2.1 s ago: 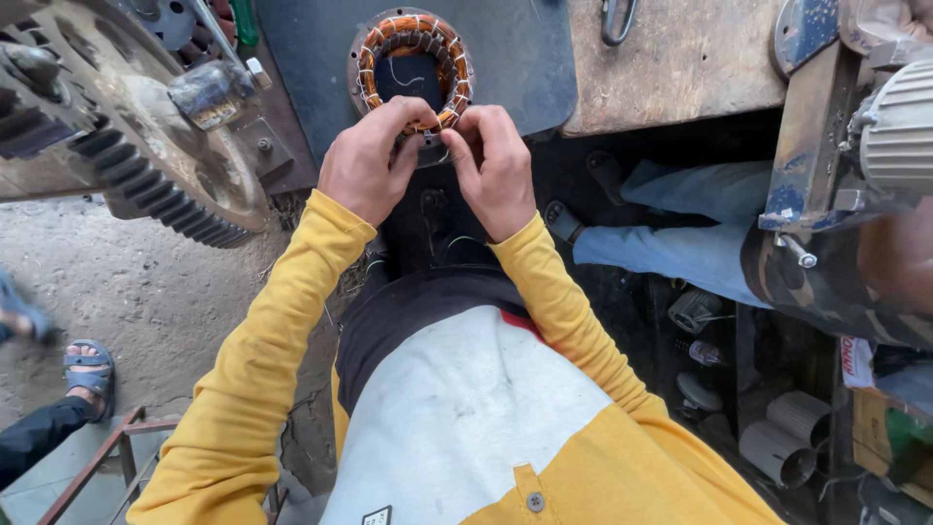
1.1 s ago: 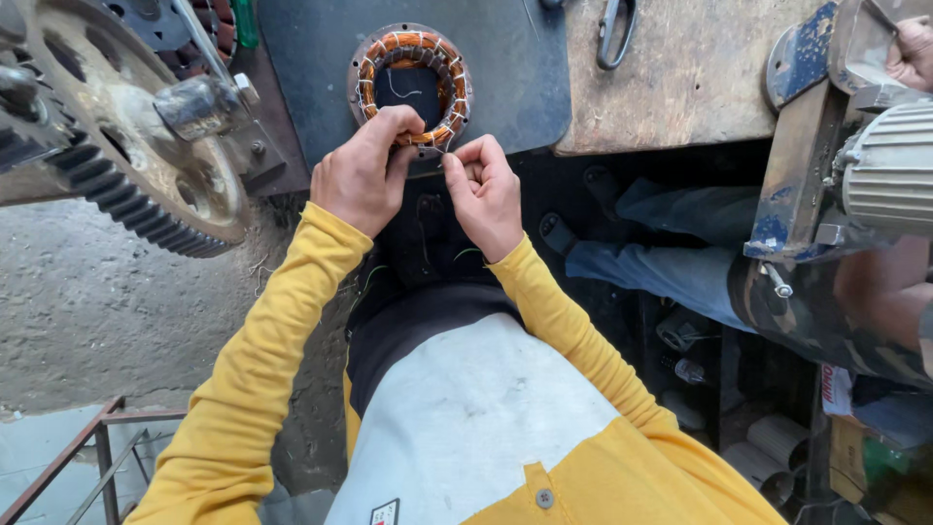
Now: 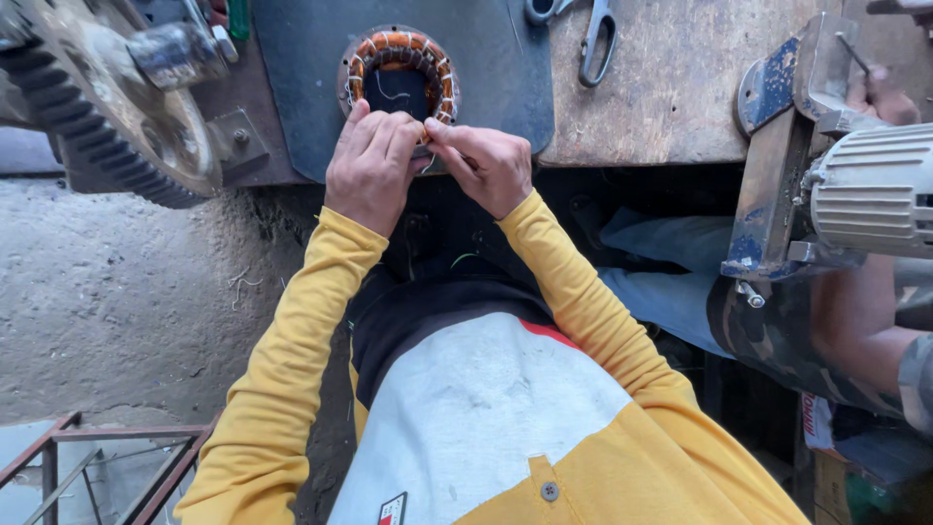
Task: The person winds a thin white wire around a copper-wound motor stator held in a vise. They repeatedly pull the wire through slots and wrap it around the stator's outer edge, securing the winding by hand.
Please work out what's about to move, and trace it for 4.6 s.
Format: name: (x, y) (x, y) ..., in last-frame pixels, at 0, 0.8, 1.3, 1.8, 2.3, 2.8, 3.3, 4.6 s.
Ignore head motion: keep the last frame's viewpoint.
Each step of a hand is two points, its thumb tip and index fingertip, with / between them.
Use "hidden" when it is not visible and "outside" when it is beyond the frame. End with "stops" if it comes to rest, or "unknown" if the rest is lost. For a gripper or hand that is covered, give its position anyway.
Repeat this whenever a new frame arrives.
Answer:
thin white binding wire: (427, 146) (424, 146) (428, 145) (439, 149) (430, 165) (435, 151) (449, 146) (456, 152)
left hand: (426, 155)/(415, 123) (414, 145)/(407, 141) (419, 145)/(419, 132) (420, 134)/(418, 123) (424, 170)/(429, 157) (431, 151)/(413, 131) (447, 166)/(445, 155) (438, 171)/(441, 151)
right hand: (433, 145)/(430, 118) (427, 142)/(427, 117) (439, 144)/(432, 126) (439, 153)/(442, 142) (439, 159)/(442, 151) (444, 158)/(447, 151) (448, 164)/(447, 158) (464, 154)/(471, 142)

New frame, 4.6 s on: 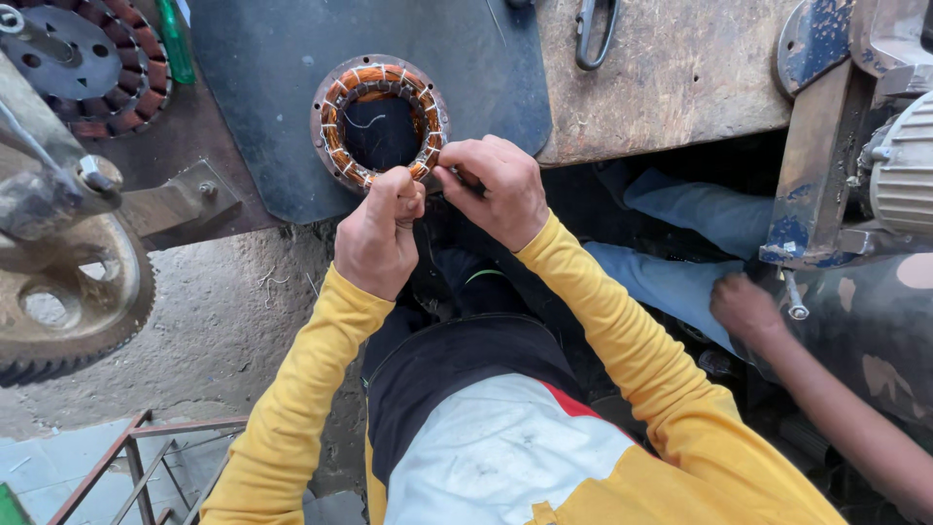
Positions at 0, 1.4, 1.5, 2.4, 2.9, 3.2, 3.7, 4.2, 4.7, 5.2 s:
thin white binding wire: (427, 174) (412, 172) (417, 170) (421, 169) (431, 173) (444, 173) (454, 181) (438, 172) (432, 181) (428, 198)
left hand: (410, 197)/(407, 179) (395, 184)/(431, 144) (408, 181)/(423, 161) (415, 173)/(430, 155) (436, 175)/(445, 152) (435, 176)/(441, 169) (455, 200)/(474, 169) (436, 151)/(455, 137) (440, 163)/(457, 139) (422, 196)/(408, 189)
right hand: (440, 172)/(444, 159) (413, 187)/(405, 173) (418, 186)/(410, 173) (426, 183)/(422, 172) (432, 181)/(418, 177) (439, 185)/(420, 173) (441, 187)/(426, 179) (427, 193)/(431, 175) (423, 216)/(438, 170) (428, 246)/(429, 200)

